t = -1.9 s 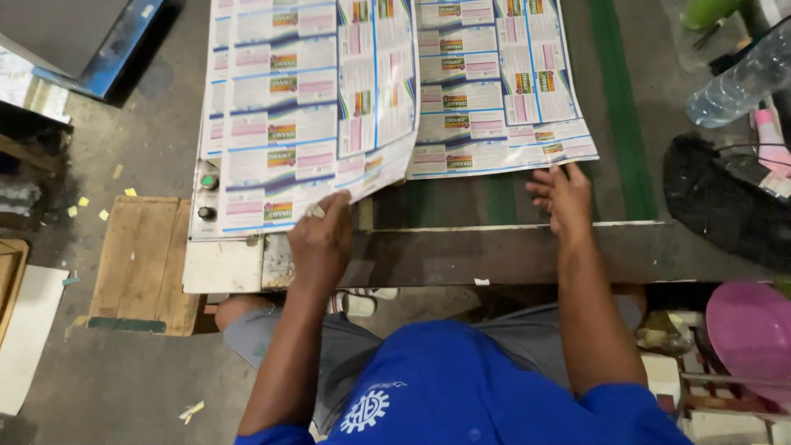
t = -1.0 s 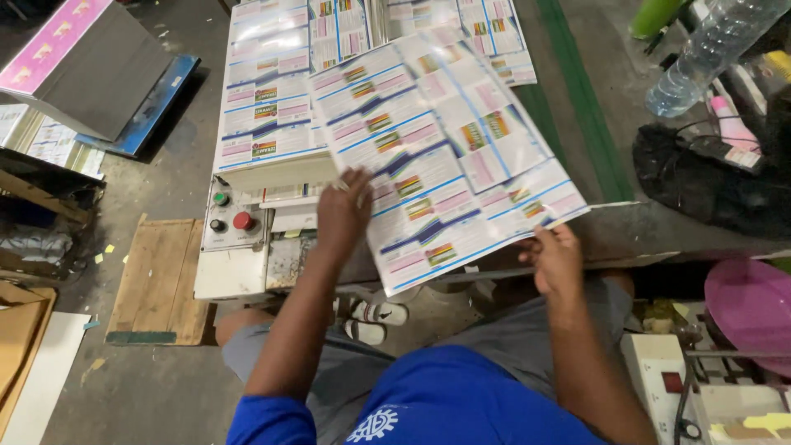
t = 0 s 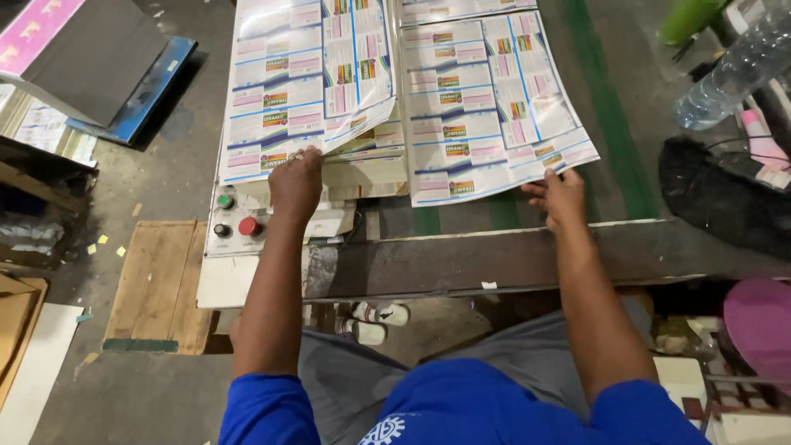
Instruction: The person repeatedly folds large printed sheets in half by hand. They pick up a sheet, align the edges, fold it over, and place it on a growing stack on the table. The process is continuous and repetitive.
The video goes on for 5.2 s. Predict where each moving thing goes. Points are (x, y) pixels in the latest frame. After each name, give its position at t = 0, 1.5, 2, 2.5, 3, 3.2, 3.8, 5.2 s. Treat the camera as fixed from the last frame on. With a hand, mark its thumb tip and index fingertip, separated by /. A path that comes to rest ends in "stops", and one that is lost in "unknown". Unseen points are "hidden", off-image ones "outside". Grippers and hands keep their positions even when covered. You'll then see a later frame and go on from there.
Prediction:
printed label sheet: (488, 105) (489, 31) hidden hidden hidden hidden hidden hidden
printed label sheet: (309, 68) (531, 150) (518, 84) (549, 22) (549, 22) (549, 22) hidden hidden
printed label sheet: hidden (328, 81) (350, 102) (431, 148) (531, 171) (532, 172) (518, 120) (495, 56)
printed label sheet: hidden hidden hidden (378, 29) (378, 29) (397, 57) (474, 54) (548, 163)
left hand: (315, 154)/(317, 159) (334, 160)/(334, 159) (371, 204)/(371, 192) (474, 254)/(468, 228) (356, 181)/(332, 146) (331, 163)/(335, 153) (372, 199)/(374, 188) (332, 156)/(333, 150)
right hand: (549, 170)/(545, 166) (571, 246)/(568, 239) (542, 183)/(543, 174) (518, 231)/(512, 227) (603, 270)/(599, 264) (598, 270)/(595, 263) (566, 200)/(563, 193) (589, 278)/(587, 273)

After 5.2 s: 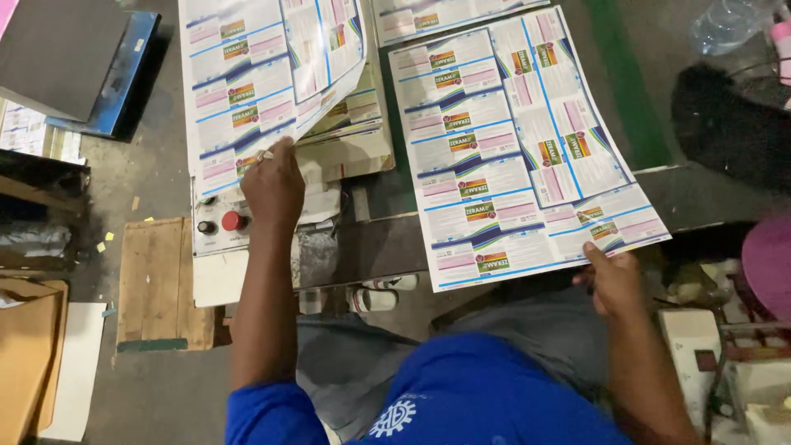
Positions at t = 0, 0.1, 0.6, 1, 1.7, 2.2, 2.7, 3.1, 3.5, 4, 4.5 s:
printed label sheet: (513, 148) (506, 140) (514, 59) (514, 59) (514, 59) hidden hidden hidden hidden hidden hidden
printed label sheet: (274, 77) (281, 82) (313, 98) (402, 143) (553, 146) (526, 132) (521, 48) (521, 48) (521, 48) hidden hidden
printed label sheet: hidden hidden hidden (237, 48) (237, 48) (301, 95) (333, 121) (417, 130) (496, 150) (520, 155) (502, 96)
printed label sheet: hidden hidden hidden hidden hidden hidden hidden (267, 56) (267, 56) (290, 67) (295, 90)
left hand: (291, 150)/(291, 143) (300, 159)/(298, 152) (344, 203)/(349, 187) (456, 251)/(459, 227) (315, 167)/(297, 145) (324, 181)/(325, 175) (376, 218)/(376, 203) (458, 244)/(451, 219) (336, 157)/(306, 125) (302, 145)/(304, 142) (335, 191)/(336, 181)
right hand: (588, 246)/(587, 239) (578, 240)/(576, 231) (553, 189)/(560, 170) (486, 226)/(478, 218) (613, 246)/(609, 238) (567, 236)/(561, 232) (532, 211)/(531, 190) (516, 214)/(515, 203) (598, 233)/(596, 223) (594, 250)/(594, 241) (559, 178)/(558, 170)

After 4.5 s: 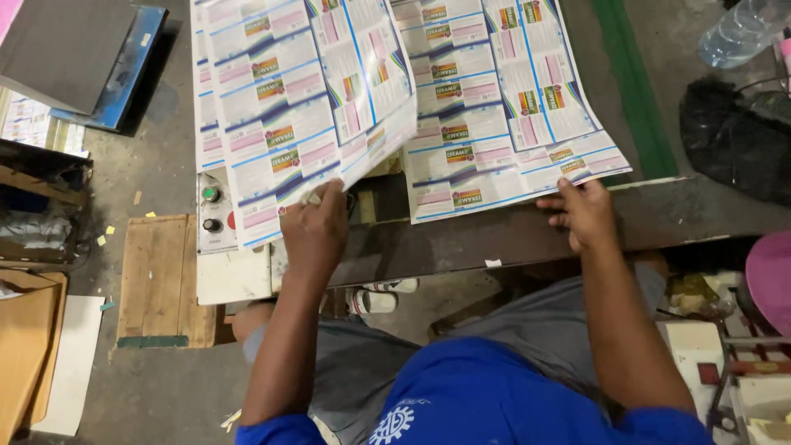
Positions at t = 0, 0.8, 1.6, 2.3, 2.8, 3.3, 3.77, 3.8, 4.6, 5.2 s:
printed label sheet: (507, 101) (531, 43) (531, 43) hidden hidden hidden hidden hidden hidden hidden
printed label sheet: (309, 109) (454, 156) (510, 149) (517, 44) (517, 44) (517, 44) hidden hidden hidden hidden
printed label sheet: hidden (262, 63) (290, 88) (347, 123) (446, 149) (527, 165) (513, 134) (510, 130) (509, 32) (509, 32)
printed label sheet: hidden hidden hidden hidden (284, 47) (284, 47) (313, 72) (315, 74) (376, 117) (490, 146)
left hand: (339, 194)/(339, 185) (374, 187)/(366, 163) (310, 165)/(309, 161) (401, 228)/(401, 209) (421, 216)/(413, 197) (320, 165)/(303, 137) (324, 174)/(325, 169) (327, 177)/(329, 171) (458, 248)/(455, 227) (341, 173)/(298, 146)
right hand: (561, 185)/(561, 176) (559, 228)/(554, 222) (586, 252)/(581, 245) (526, 223)/(521, 205) (561, 225)/(557, 219) (629, 255)/(627, 249) (589, 229)/(588, 224) (585, 221)/(584, 217) (487, 217)/(482, 209) (604, 236)/(603, 228)

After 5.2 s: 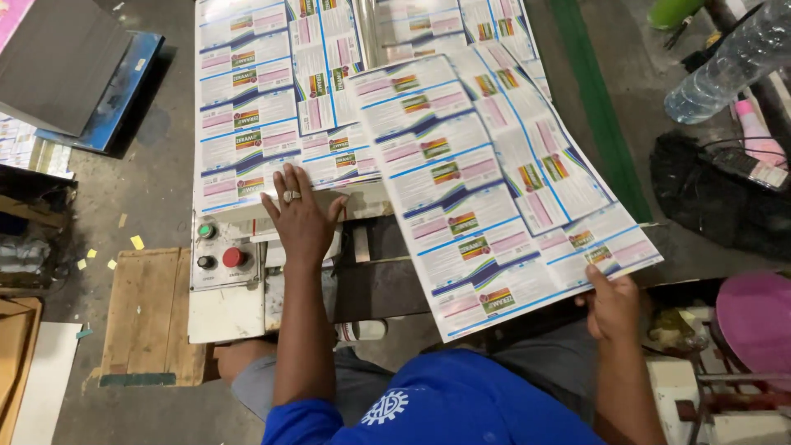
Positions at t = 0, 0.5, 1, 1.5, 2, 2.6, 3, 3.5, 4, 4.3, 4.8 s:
printed label sheet: (494, 185) (489, 172) (492, 62) (492, 62) (492, 62) (492, 62) hidden hidden hidden hidden hidden
printed label sheet: (284, 96) (289, 118) (294, 139) (379, 152) (442, 163) (490, 171) (473, 124) (485, 66) (485, 66) (485, 66) hidden
printed label sheet: hidden hidden hidden (248, 99) (248, 99) (278, 110) (294, 129) (374, 156) (466, 176) (515, 169) (488, 143)
printed label sheet: hidden hidden hidden hidden hidden hidden hidden (253, 103) (253, 103) (294, 103) (274, 125)
left hand: (339, 197)/(298, 169) (314, 193)/(312, 189) (344, 229)/(346, 214) (442, 258)/(438, 240) (341, 189)/(326, 166) (312, 185)/(313, 181) (335, 212)/(335, 202) (452, 257)/(450, 240) (348, 184)/(326, 159) (328, 190)/(318, 168) (337, 207)/(336, 201)
right hand: (591, 267)/(590, 259) (563, 271)/(564, 261) (539, 227)/(541, 211) (489, 231)/(478, 226) (550, 241)/(547, 234) (568, 266)/(564, 260) (543, 207)/(540, 200) (472, 245)/(466, 238) (572, 260)/(571, 255) (595, 273)/(593, 267) (547, 231)/(542, 227)

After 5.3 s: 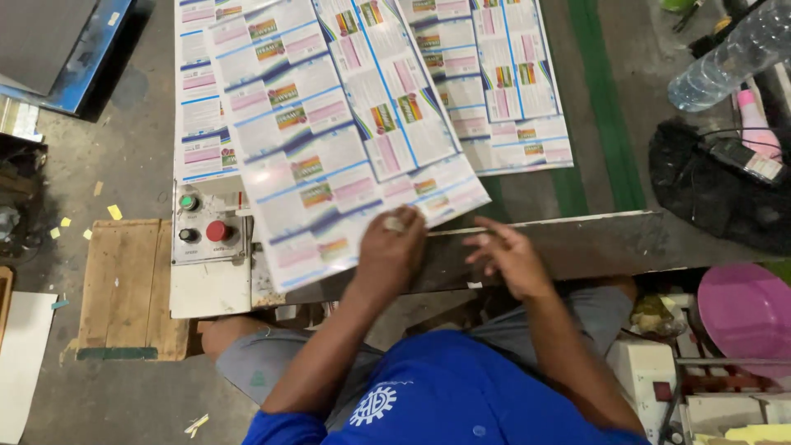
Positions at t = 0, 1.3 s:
printed label sheet: (344, 133) (498, 158)
printed label sheet: (204, 87) (282, 92)
left hand: (422, 231)/(422, 217) (310, 171)/(312, 164)
right hand: (487, 236)/(481, 219) (574, 253)/(573, 246)

